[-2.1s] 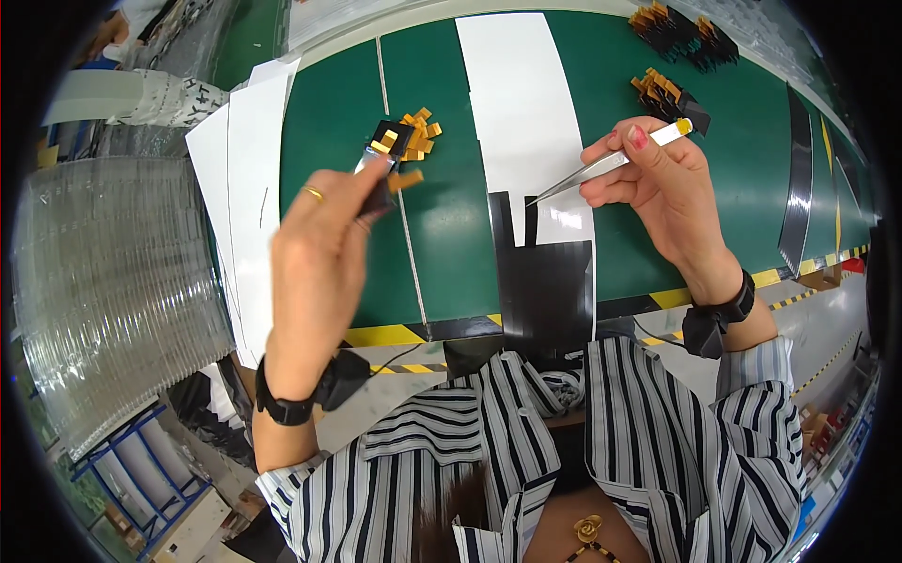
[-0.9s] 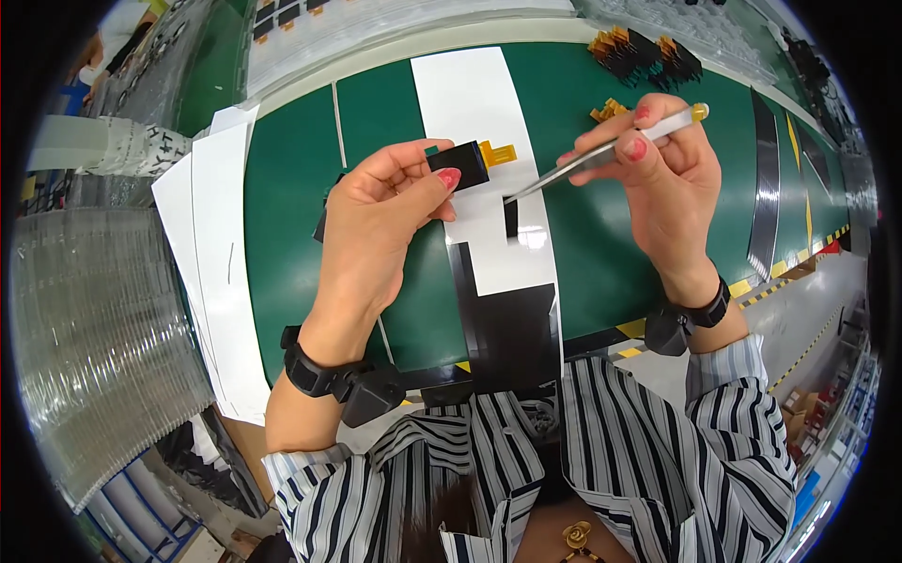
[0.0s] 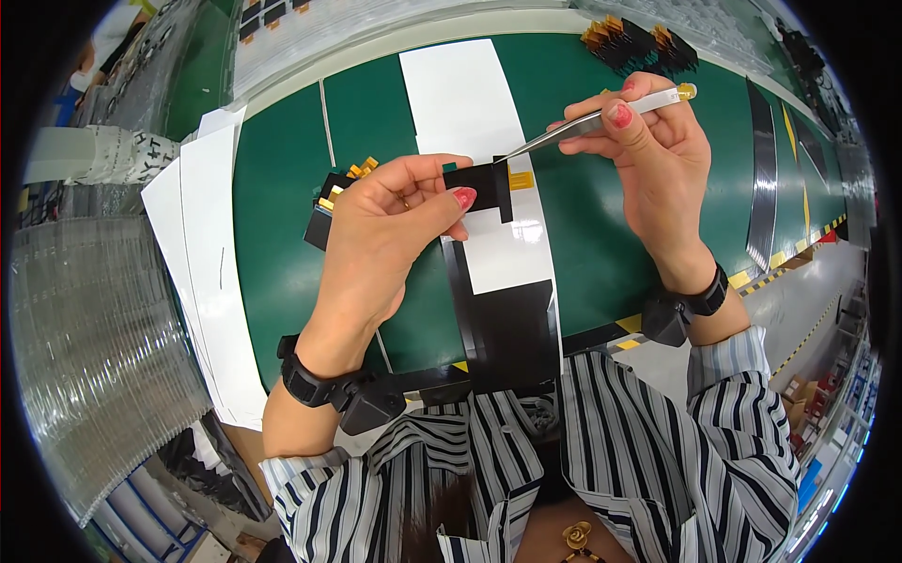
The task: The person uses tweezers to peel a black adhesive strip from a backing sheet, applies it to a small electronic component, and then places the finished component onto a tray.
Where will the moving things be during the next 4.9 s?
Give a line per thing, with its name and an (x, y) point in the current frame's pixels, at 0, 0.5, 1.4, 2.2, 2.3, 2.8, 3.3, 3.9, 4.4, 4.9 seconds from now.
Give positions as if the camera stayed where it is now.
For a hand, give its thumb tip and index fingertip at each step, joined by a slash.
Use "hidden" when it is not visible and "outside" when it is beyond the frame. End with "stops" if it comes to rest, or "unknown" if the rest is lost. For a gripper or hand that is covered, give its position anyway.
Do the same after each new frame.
metal tweezers with yellow end: (592, 122) (625, 105) (564, 131) (581, 155) (575, 154) (582, 166) (570, 156) (675, 114) (553, 186) (553, 186)
black component with gold flex cable: (472, 187) (491, 212) (473, 180) (475, 171) (479, 175) (498, 179) (495, 188) (645, 122) (653, 123) (653, 123)
black adhesive strip: (503, 190) (519, 215) (471, 155) (473, 151) (474, 156) (499, 165) (491, 169) hidden hidden hidden
left hand: (465, 195)/(467, 164) (473, 213)/(478, 188) (461, 191)/(453, 192) (472, 189)/(455, 186) (476, 189)/(459, 186) (467, 184)/(459, 167) (479, 189)/(478, 173) (465, 184)/(462, 148) (450, 305)/(448, 274) (429, 301)/(422, 262)
right hand: (622, 103)/(612, 87) (645, 103)/(644, 81) (521, 145)/(516, 151) (528, 159)/(529, 148) (524, 162)/(525, 151) (532, 172)/(538, 171) (523, 180)/(521, 178) (666, 111)/(660, 100) (561, 161)/(539, 179) (581, 143)/(550, 162)

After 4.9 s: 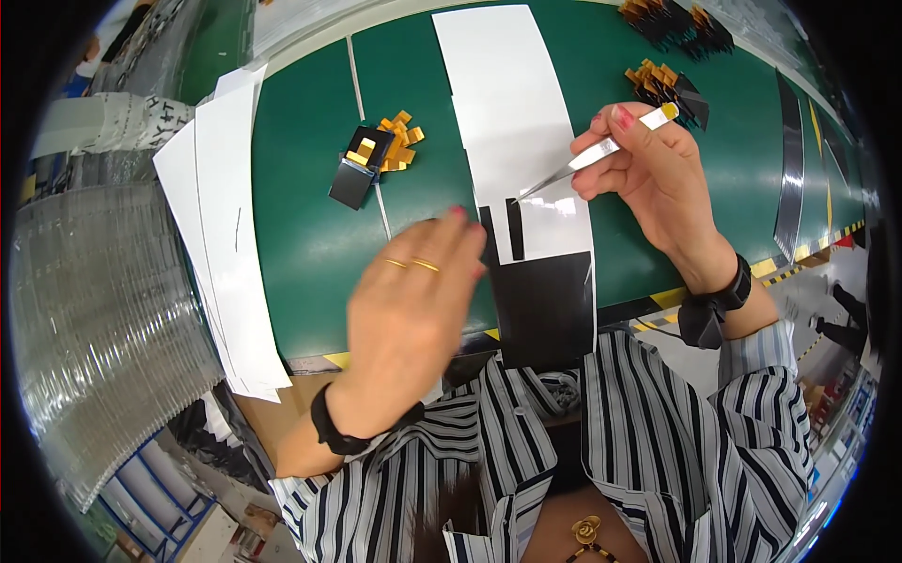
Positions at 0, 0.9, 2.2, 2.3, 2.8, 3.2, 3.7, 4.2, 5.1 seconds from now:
metal tweezers with yellow end: (595, 153) (672, 125) (647, 84) (724, 112) (643, 155) (649, 161) (628, 155) (620, 150) (706, 161)
black component with gold flex cable: (351, 184) (466, 100) (515, 140) (505, 126) (543, 126) (563, 133) (564, 159) (563, 132) (701, 102)
black adhesive strip: (516, 229) (563, 202) (540, 148) (522, 125) (526, 112) (548, 121) (540, 150) (538, 124) hidden
left hand: (460, 267)/(455, 225) (470, 100)/(475, 83) (509, 131)/(511, 113) (500, 128)/(500, 112) (526, 138)/(512, 131) (518, 142)/(498, 125) (541, 160)/(539, 144) (525, 143)/(526, 122) (502, 250)/(500, 210)
right hand: (625, 112)/(593, 129) (708, 106)/(686, 85) (679, 71)/(669, 55) (707, 102)/(708, 80) (591, 133)/(585, 115) (588, 141)/(590, 127) (581, 150)/(575, 132) (576, 147)/(570, 125) (707, 129)/(676, 124)

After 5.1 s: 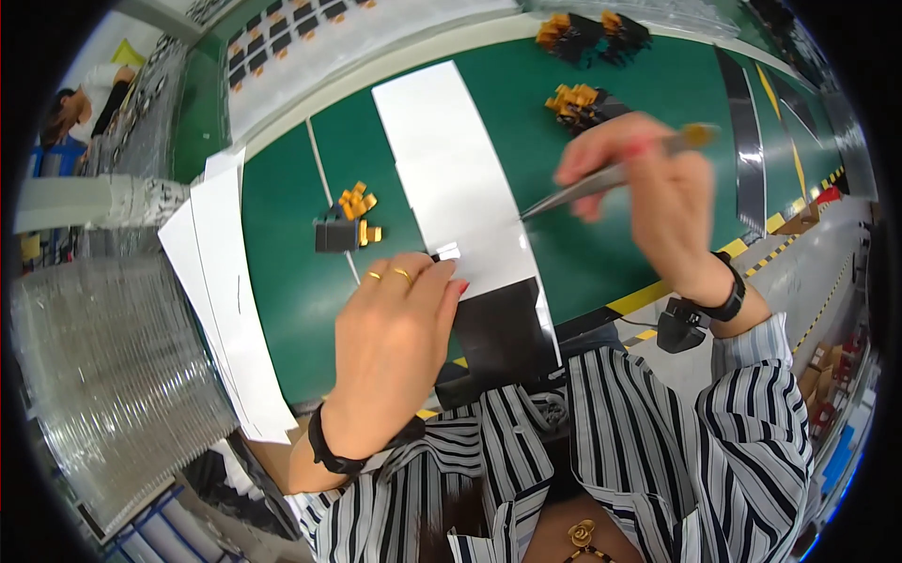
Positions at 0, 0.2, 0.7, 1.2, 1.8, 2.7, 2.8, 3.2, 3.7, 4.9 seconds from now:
metal tweezers with yellow end: (617, 172) (514, 185) (512, 206) (520, 228) (560, 137) (565, 125) (565, 124) (564, 122) (611, 165) (551, 197)
black component with gold flex cable: (337, 236) (337, 236) (337, 236) (341, 245) (381, 184) (443, 184) (443, 184) (446, 186) (435, 166) (487, 205)
black adhesive strip: hidden (448, 282) (448, 282) (465, 315) (462, 193) (473, 191) (473, 190) (475, 188) (442, 145) (482, 194)
left hand: (455, 291)/(448, 257) (446, 314)/(440, 283) (451, 322)/(439, 289) (359, 271)/(352, 239) (382, 195)/(378, 170) (434, 188)/(434, 163) (434, 189)/(433, 164) (436, 191)/(437, 167) (434, 185)/(427, 175) (466, 207)/(460, 196)
right hand: (609, 141)/(583, 145) (509, 171)/(499, 196) (505, 183)/(495, 204) (524, 171)/(508, 206) (597, 106)/(583, 93) (587, 103)/(582, 96) unknown

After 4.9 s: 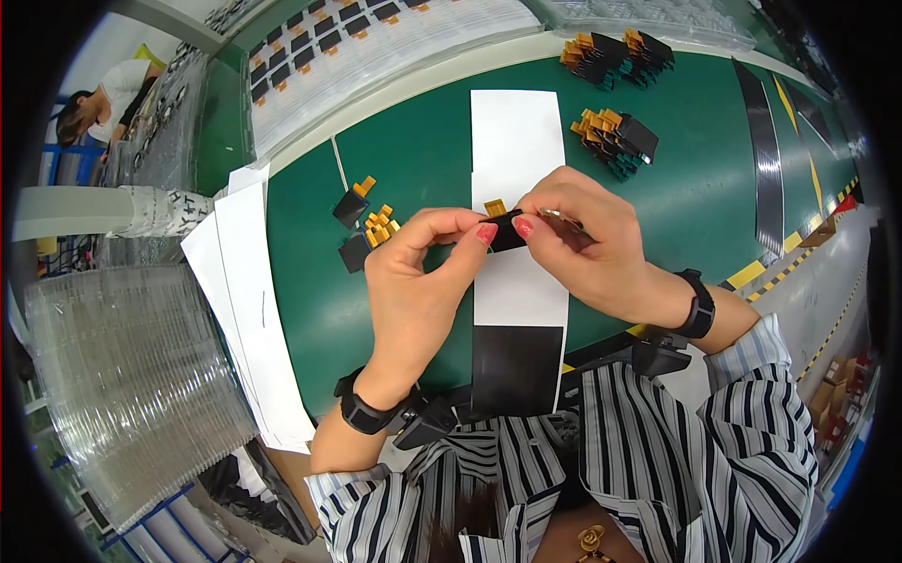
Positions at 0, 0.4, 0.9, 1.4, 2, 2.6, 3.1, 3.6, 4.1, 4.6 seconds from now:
metal tweezers with yellow end: (567, 225) (552, 212) (677, 114) (592, 239) (594, 228) (596, 222) (587, 227) (576, 156) (558, 154) (555, 143)
white backing sheet with black strips: (519, 262) (519, 262) (519, 262) (459, 226) (451, 230) stops
black component with gold flex cable: (506, 231) (507, 219) (624, 129) stops
black component with gold flex cable: (355, 253) (355, 253) (355, 253) (355, 253) (355, 253) (355, 253) (356, 245) (420, 176) (439, 189) (443, 188)
black adhesive strip: hidden hidden hidden (521, 271) (521, 271) (533, 270) (519, 267) (481, 225) (470, 210) (471, 202)
left hand: (485, 233)/(480, 222) (484, 224)/(478, 199) (475, 231)/(466, 193) (485, 311)/(472, 265) unknown
right hand: (529, 223)/(527, 217) (535, 208)/(525, 202) (671, 117)/(663, 107) (596, 224)/(579, 235) (603, 208)/(582, 216) (622, 186)/(593, 198) (611, 197)/(586, 203) (601, 134)/(590, 121) (580, 137)/(572, 126) (580, 124)/(568, 116)

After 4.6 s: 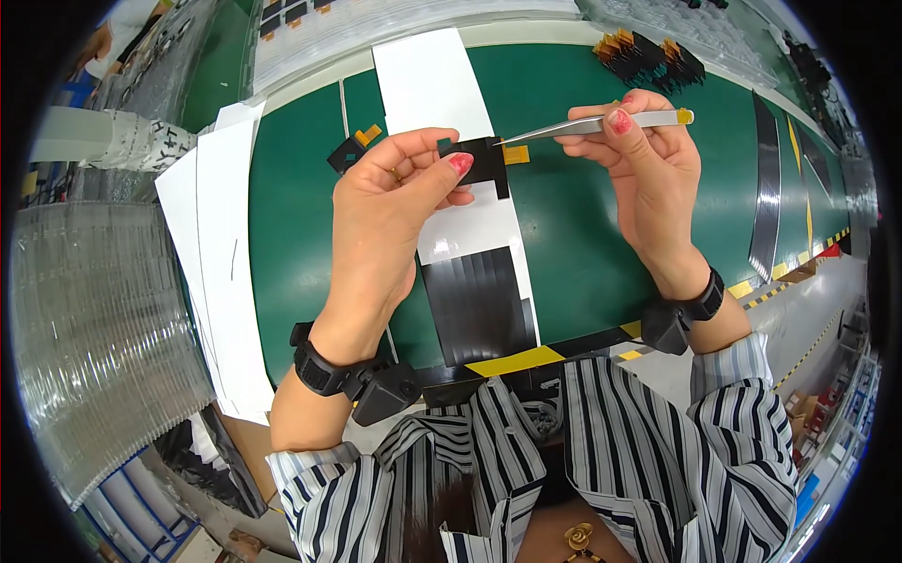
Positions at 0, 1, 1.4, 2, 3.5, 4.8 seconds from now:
metal tweezers with yellow end: (595, 127) (697, 205) (605, 191) (603, 202) (609, 242) (620, 215)
black component with gold flex cable: (463, 149) (475, 148) (508, 163) (520, 183) (661, 135) (661, 135)
black adhesive strip: (499, 167) (485, 129) (502, 148) (520, 173) hidden hidden
right hand: (626, 113)/(613, 103) (644, 164)/(643, 139) (553, 169)/(545, 147) (551, 181)/(550, 176) (622, 219)/(599, 231) (665, 178)/(635, 166)

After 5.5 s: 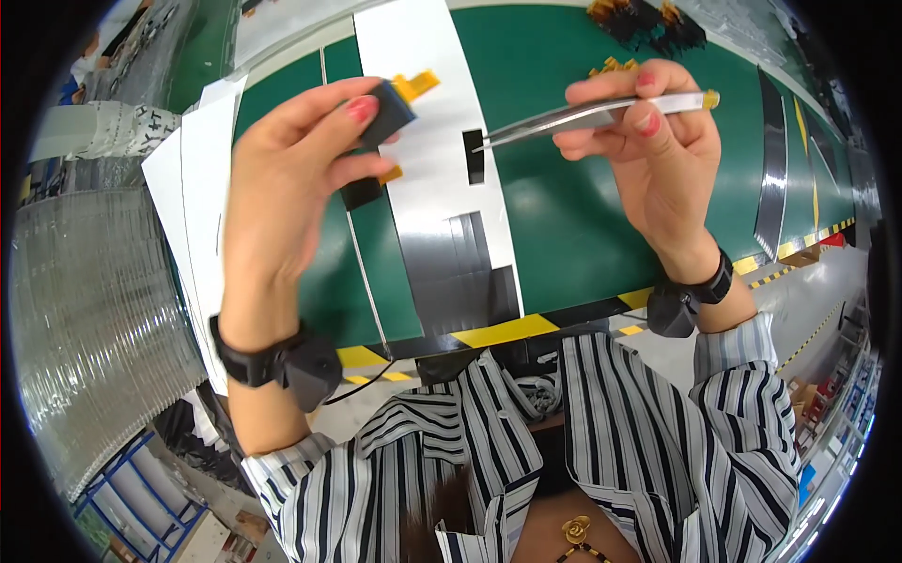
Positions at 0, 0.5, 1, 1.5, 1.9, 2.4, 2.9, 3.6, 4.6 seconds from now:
metal tweezers with yellow end: (599, 115) (596, 115) (588, 91) (590, 100) (581, 99) (583, 89) (618, 101) (599, 118) (591, 142)
black component with gold flex cable: (378, 114) (441, 115) (456, 134) (454, 134) (451, 134) (458, 138) (481, 162) (479, 128) (507, 138)
black adhesive strip: (475, 156) (489, 159) (489, 133) (485, 139) (484, 139) (487, 138) (512, 159) (486, 110) (501, 126)
left hand: (366, 110)/(374, 88) (434, 118)/(436, 99) (450, 133)/(455, 111) (446, 129)/(453, 111) (443, 129)/(450, 111) (454, 133)/(460, 116) (473, 150)/(481, 132) (466, 134)/(459, 131) (493, 146)/(480, 141)
right hand: (649, 98)/(630, 74) (634, 104)/(627, 91) (621, 79)/(614, 69) (629, 81)/(615, 74) (616, 81)/(603, 76) (612, 71)/(599, 68) (655, 82)/(628, 57) (541, 125)/(536, 109) (538, 134)/(535, 125)

